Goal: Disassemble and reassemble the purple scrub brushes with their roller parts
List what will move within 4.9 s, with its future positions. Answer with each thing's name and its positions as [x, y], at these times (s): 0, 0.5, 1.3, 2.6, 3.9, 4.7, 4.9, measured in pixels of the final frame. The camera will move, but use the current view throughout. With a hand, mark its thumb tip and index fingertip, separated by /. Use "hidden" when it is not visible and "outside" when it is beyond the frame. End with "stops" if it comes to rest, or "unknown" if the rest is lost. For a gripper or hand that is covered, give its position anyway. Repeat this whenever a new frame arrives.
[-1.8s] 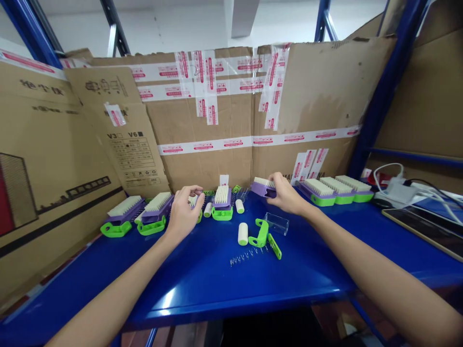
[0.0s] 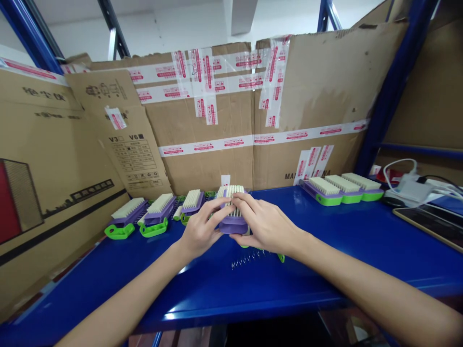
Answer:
purple scrub brush body with white bristles: [233, 212] [253, 191] [258, 195] stops
clear plastic cover: [280, 227] [280, 227] [280, 227] [280, 227] [282, 213] stops
left hand: [226, 220]/[234, 208] [227, 214]/[222, 190] [219, 211]/[220, 204] [211, 204]/[206, 209] [190, 210]/[196, 212] [198, 211]/[205, 217] [196, 212]/[205, 217]
right hand: [231, 237]/[226, 207] [252, 211]/[254, 193] [260, 210]/[256, 194] [263, 207]/[270, 208] [282, 218]/[286, 211] [252, 275]/[245, 260] [251, 273]/[245, 260]

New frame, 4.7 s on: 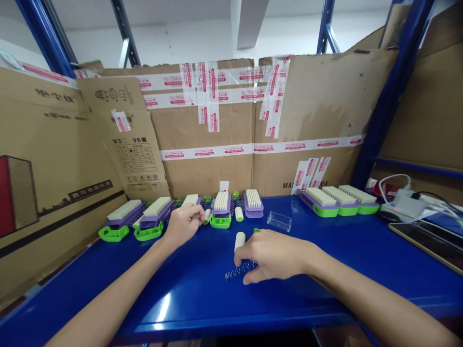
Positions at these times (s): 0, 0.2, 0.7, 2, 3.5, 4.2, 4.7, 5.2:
metal spring: [241, 271] [240, 272] [262, 205] [273, 203] [268, 207] [267, 207] [267, 207] hidden
flat green plastic plate: [271, 257] [271, 257] [271, 257] [272, 195] [264, 195] stops
right hand: [245, 285]/[239, 269] [245, 283]/[239, 269] [256, 214]/[255, 210] [270, 200]/[267, 197] [269, 211]/[263, 202] [269, 208]/[265, 201] [270, 205]/[264, 205] [248, 219]/[250, 218]

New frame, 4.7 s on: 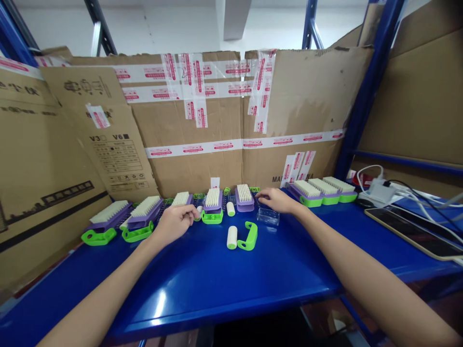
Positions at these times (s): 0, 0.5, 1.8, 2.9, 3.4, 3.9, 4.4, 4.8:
white roller: [232, 237] [232, 237] [232, 234] [238, 213] [238, 207] [253, 187] [260, 183] [262, 183]
right hand: [260, 200]/[254, 200] [238, 214]/[241, 213] [230, 245]/[227, 228] [229, 217]/[242, 220] [233, 211]/[243, 215] [252, 190]/[253, 192] [257, 185]/[261, 189] [258, 183]/[264, 190]

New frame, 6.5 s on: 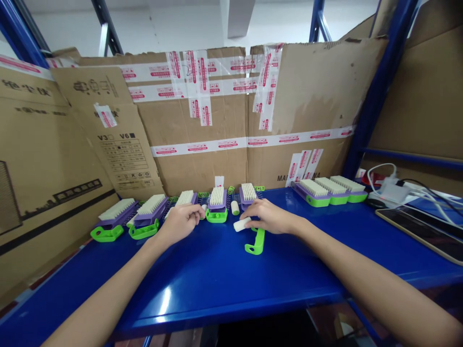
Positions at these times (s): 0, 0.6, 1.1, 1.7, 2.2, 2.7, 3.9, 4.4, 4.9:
clear plastic cover: [275, 215] [277, 213] [275, 195] [271, 193] [269, 193] hidden hidden hidden hidden
white roller: [242, 224] [244, 224] [244, 224] [244, 224] [244, 224] [244, 224] [273, 197] [270, 201] [269, 200]
right hand: [244, 226]/[240, 224] [282, 222]/[284, 214] [270, 193]/[280, 189] [268, 196]/[272, 194] [268, 197]/[269, 193] [243, 215]/[247, 209] [271, 196]/[276, 198] [270, 198]/[272, 199] [267, 197]/[271, 198]

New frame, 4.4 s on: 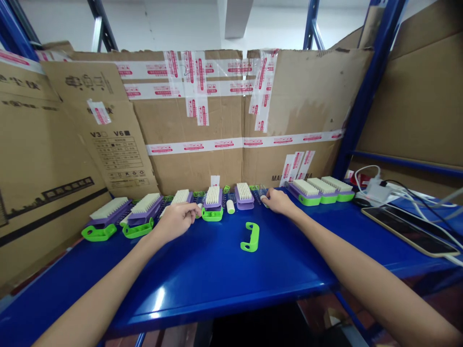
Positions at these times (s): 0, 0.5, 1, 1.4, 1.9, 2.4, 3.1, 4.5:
green roller bracket: [253, 238] [253, 238] [253, 239] [254, 244] [246, 220] [249, 212] [250, 209] [254, 209]
right hand: [264, 197]/[267, 199] [262, 196]/[265, 198] [246, 231]/[241, 228] [256, 240]/[248, 235] [249, 222]/[254, 220] [253, 215]/[256, 215] [255, 212]/[254, 212] [291, 185]/[298, 181]

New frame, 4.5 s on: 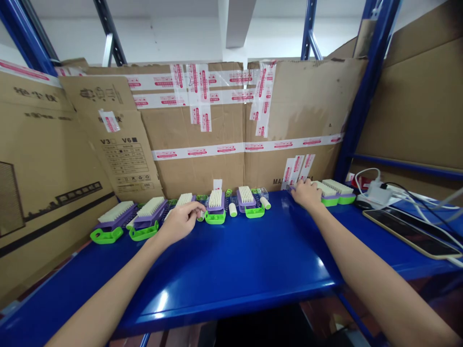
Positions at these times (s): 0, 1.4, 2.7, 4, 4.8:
purple and green scrub brush: [304, 196] [267, 230] [226, 242] stops
left hand: [194, 214]/[204, 212] [200, 214]/[210, 213] [220, 240]/[227, 226] [227, 245]/[223, 236] [227, 238]/[227, 235]
right hand: [292, 188]/[299, 184] [262, 202]/[269, 207] [228, 247]/[229, 225] [226, 245]/[239, 233] [227, 242]/[239, 235]

